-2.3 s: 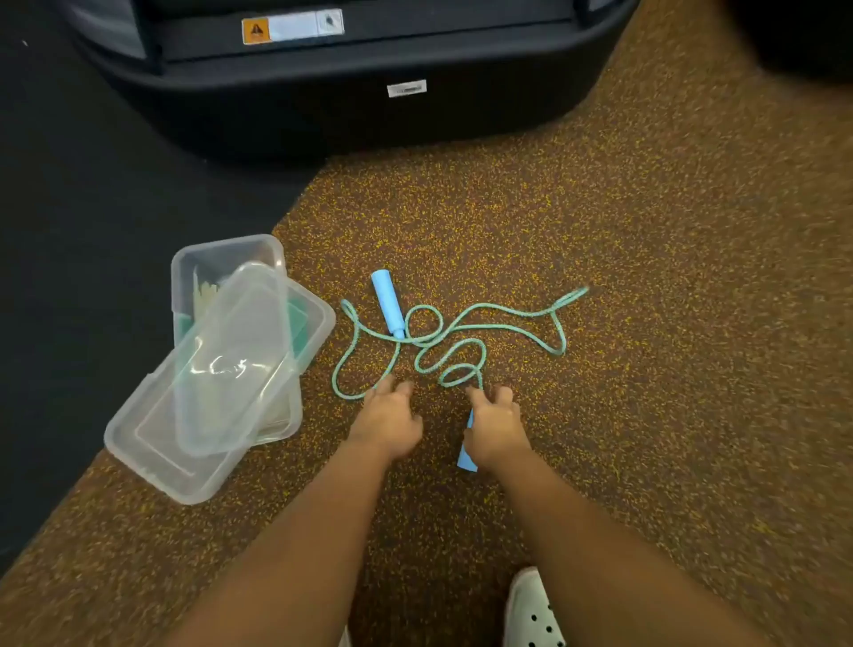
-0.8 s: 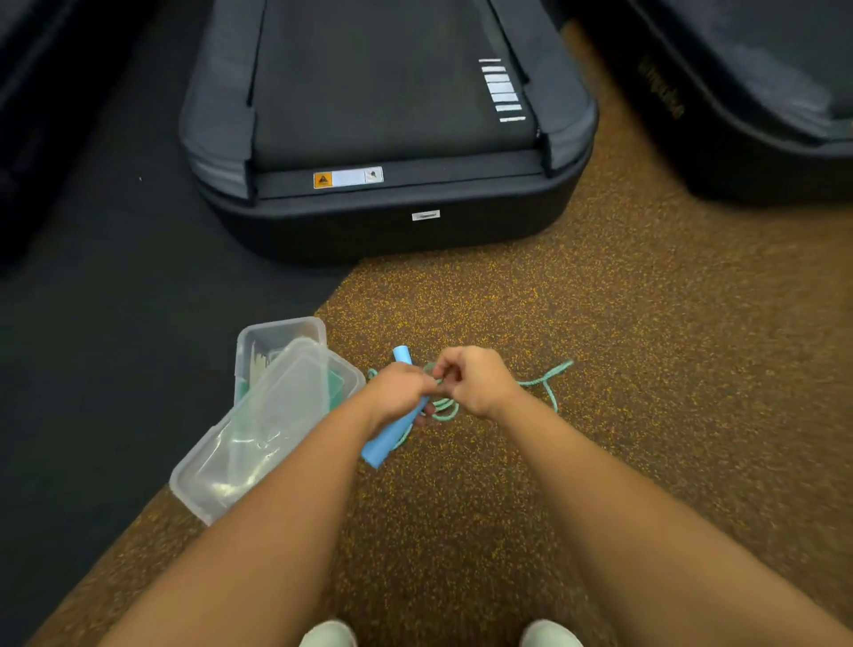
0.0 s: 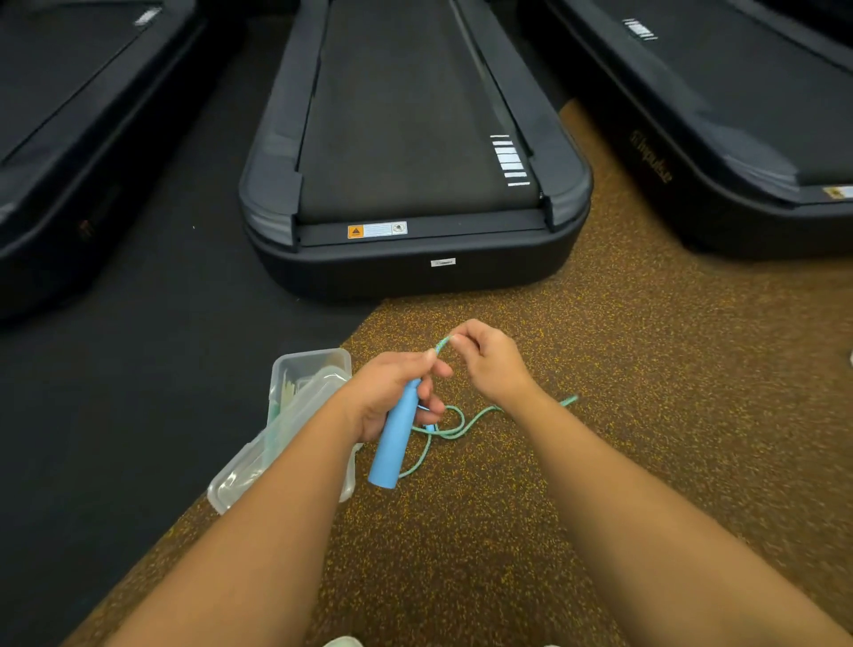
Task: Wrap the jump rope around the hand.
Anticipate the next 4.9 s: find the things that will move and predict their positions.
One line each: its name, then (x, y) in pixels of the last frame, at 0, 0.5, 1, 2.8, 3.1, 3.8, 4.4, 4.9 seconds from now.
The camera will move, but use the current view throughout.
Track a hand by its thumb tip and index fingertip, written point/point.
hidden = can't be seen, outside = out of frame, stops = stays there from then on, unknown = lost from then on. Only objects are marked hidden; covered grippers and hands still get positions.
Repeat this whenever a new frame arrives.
green jump rope with blue handles: (407, 411) (424, 427) (429, 402) (406, 381) (415, 372) (412, 375) (417, 377) (411, 352)
left hand: (438, 356)/(450, 376) (450, 419)/(487, 406) (471, 336)/(498, 314) (459, 352)/(492, 349) (455, 331)/(472, 273) (448, 334)/(471, 306) (460, 350)/(494, 349) (438, 303)/(466, 282)
right hand: (452, 336)/(447, 345) (425, 336)/(413, 340) (441, 334)/(433, 349) (437, 322)/(426, 328) (420, 359)/(405, 352) (446, 329)/(440, 350) (434, 296)/(427, 299) (430, 355)/(428, 366)

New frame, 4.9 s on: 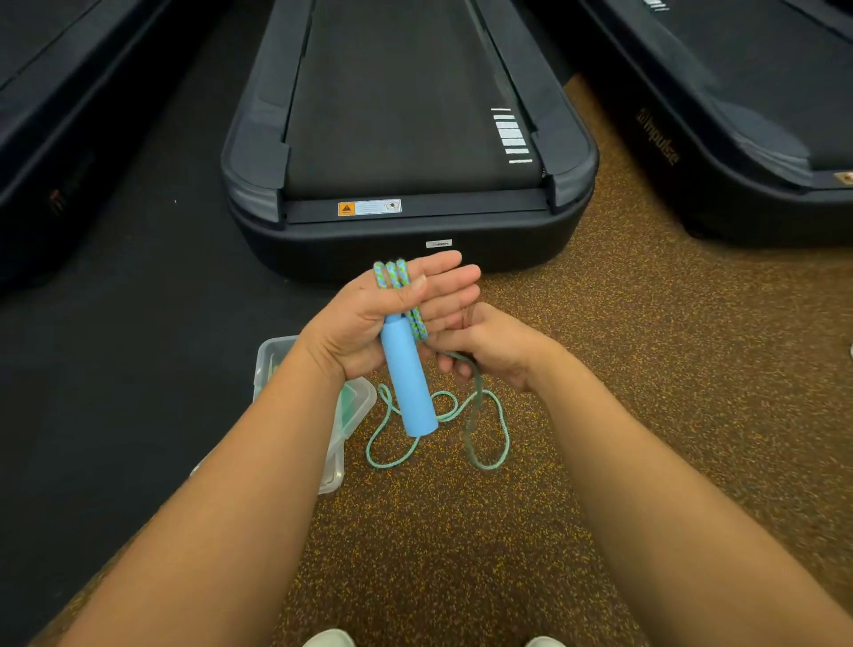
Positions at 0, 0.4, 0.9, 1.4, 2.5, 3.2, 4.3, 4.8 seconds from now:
green jump rope with blue handles: (403, 340) (405, 340) (421, 347) (427, 351) (427, 342) (409, 313) (417, 310) (410, 315)
left hand: (433, 288)/(464, 265) (440, 298)/(461, 275) (439, 265)/(492, 315) (437, 262)/(499, 328) (453, 286)/(489, 316) (403, 250)/(449, 257) (434, 251)/(484, 272) (419, 264)/(452, 272)
right hand: (423, 344)/(421, 356) (445, 334)/(448, 348) (438, 267)/(444, 276) (456, 306)/(444, 317) (448, 284)/(454, 292) (439, 328)/(440, 346) (467, 293)/(448, 308) (451, 338)/(456, 363)

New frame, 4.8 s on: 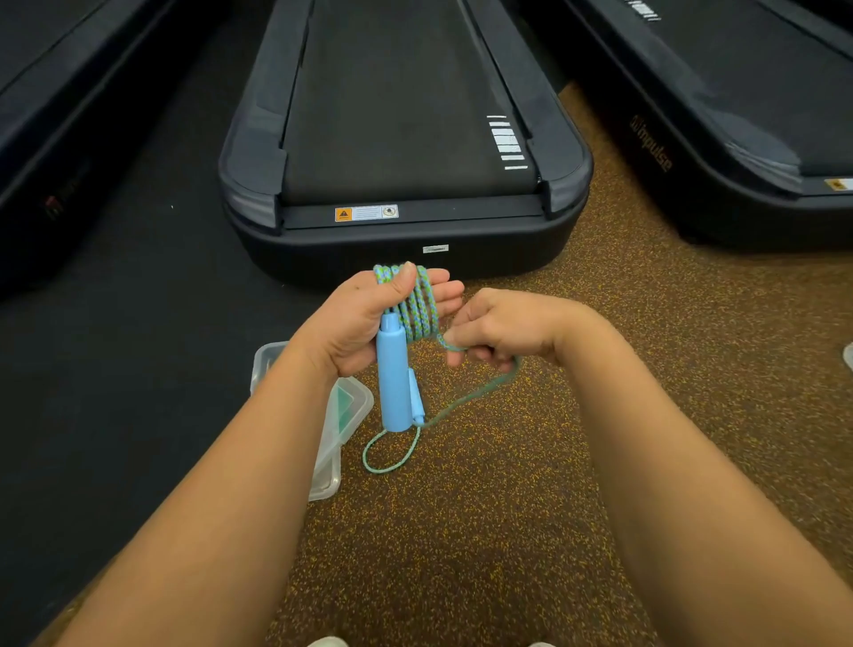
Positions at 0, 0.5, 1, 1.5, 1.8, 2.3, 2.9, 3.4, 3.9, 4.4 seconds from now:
green jump rope with blue handles: (407, 320) (417, 340) (416, 314) (405, 311) (413, 331) (420, 325) (413, 316) (423, 334) (422, 326) (408, 305)
left hand: (416, 269)/(448, 278) (444, 301)/(467, 321) (423, 256)/(481, 280) (406, 261)/(444, 274) (423, 277)/(456, 309) (400, 235)/(472, 301) (393, 242)/(456, 289) (420, 253)/(475, 319) (415, 246)/(467, 304) (379, 234)/(447, 270)
right hand: (447, 343)/(453, 367) (443, 303)/(453, 318) (453, 291)/(424, 299) (434, 335)/(445, 361) (438, 278)/(448, 292) (449, 301)/(432, 315) (441, 343)/(450, 361) (438, 267)/(447, 275) (442, 300)/(427, 317) (419, 353)/(424, 373)

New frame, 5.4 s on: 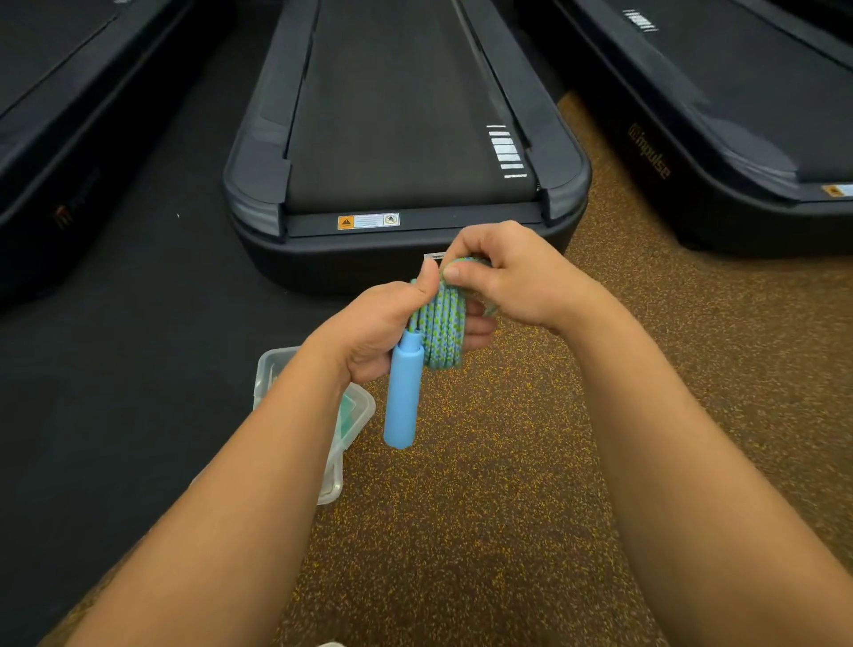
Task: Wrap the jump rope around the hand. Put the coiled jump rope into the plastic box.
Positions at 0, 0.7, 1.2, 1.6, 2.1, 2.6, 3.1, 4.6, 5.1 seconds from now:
green jump rope with blue handles: (435, 334) (423, 316) (423, 318) (432, 348) (445, 348) (443, 340) (439, 339) (435, 319) (433, 310)
left hand: (439, 263)/(476, 312) (396, 239)/(469, 285) (421, 259)/(464, 301) (443, 277)/(468, 327) (445, 268)/(499, 338) (444, 263)/(489, 284) (462, 293)/(489, 312) (462, 294)/(470, 300) (455, 285)/(458, 289)
right hand: (443, 270)/(445, 276) (420, 360)/(412, 359) (441, 352)/(450, 363) (447, 331)/(449, 329) (449, 290)/(436, 287) (462, 276)/(427, 288) (463, 279)/(421, 278) (450, 261)/(416, 251) (444, 261)/(421, 240)

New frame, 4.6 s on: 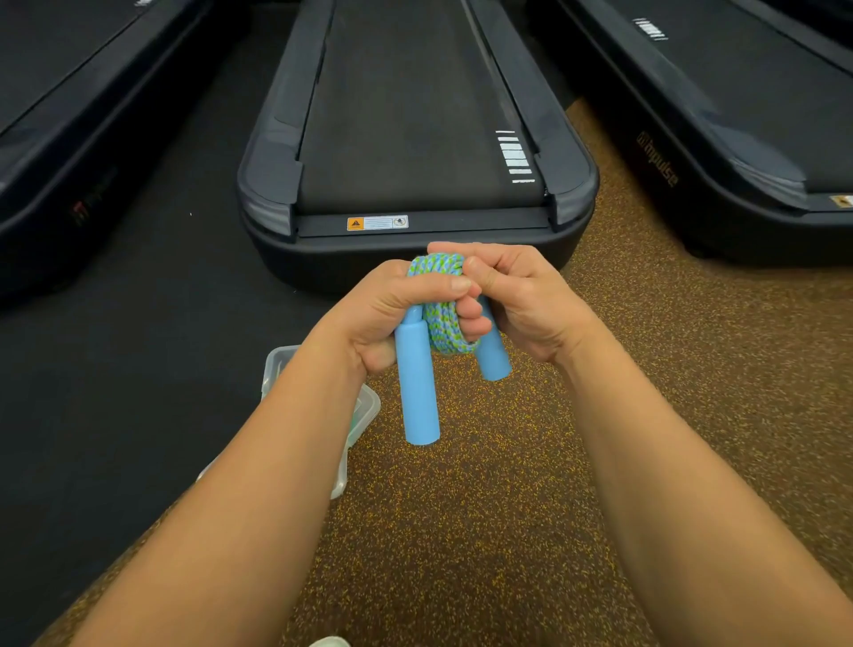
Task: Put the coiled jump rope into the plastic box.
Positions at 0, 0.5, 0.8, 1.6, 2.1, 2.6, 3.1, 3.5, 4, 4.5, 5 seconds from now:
green jump rope with blue handles: (444, 317) (442, 309) (447, 301) (444, 283) (416, 275) (340, 293) (321, 316) (321, 327) (303, 337) (294, 337) (295, 342)
left hand: (471, 294)/(478, 300) (464, 286)/(467, 289) (462, 277)/(459, 281) (458, 295)/(449, 253) (431, 295)/(430, 255) (351, 317)/(361, 275) (335, 329)/(337, 293) (337, 335)/(341, 302) (321, 341)/(320, 311) (313, 343)/(314, 317) (292, 320)/(311, 314)
right hand: (459, 262)/(426, 251) (453, 262)/(431, 241) (458, 255)/(437, 236) (456, 244)/(441, 231) (428, 233)/(426, 234) (355, 255)/(338, 269) (332, 280)/(313, 288) (334, 293)/(318, 293) (314, 310)/(305, 300) (301, 315)/(305, 302) (302, 315)/(292, 307)

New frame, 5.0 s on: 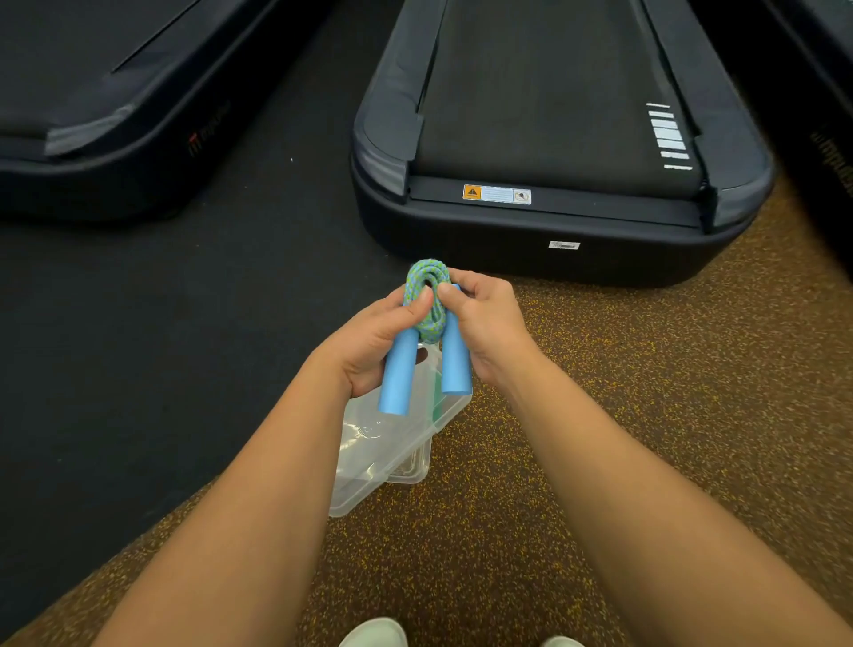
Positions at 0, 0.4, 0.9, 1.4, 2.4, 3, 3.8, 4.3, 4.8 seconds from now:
green jump rope with blue handles: (426, 320) (422, 329) (416, 326) (412, 330) (374, 314) (385, 319) (405, 331) (395, 366) (392, 391)
clear plastic box lid: (382, 434) (382, 434) (382, 434) (382, 434) (392, 418) (485, 422) (496, 405) stops
left hand: (435, 297)/(450, 292) (445, 318)/(456, 303) (437, 312)/(442, 299) (432, 319)/(434, 307) (389, 297)/(396, 288) (399, 302)/(407, 295) (420, 319)/(426, 311) (413, 360)/(417, 346) (407, 391)/(392, 365)
right hand: (436, 290)/(424, 279) (424, 291)/(412, 280) (430, 293)/(433, 271) (430, 298)/(427, 278) (434, 416)/(442, 415) (549, 414)/(550, 416) (514, 390)/(528, 390) (395, 343)/(394, 330) (397, 379)/(394, 371)

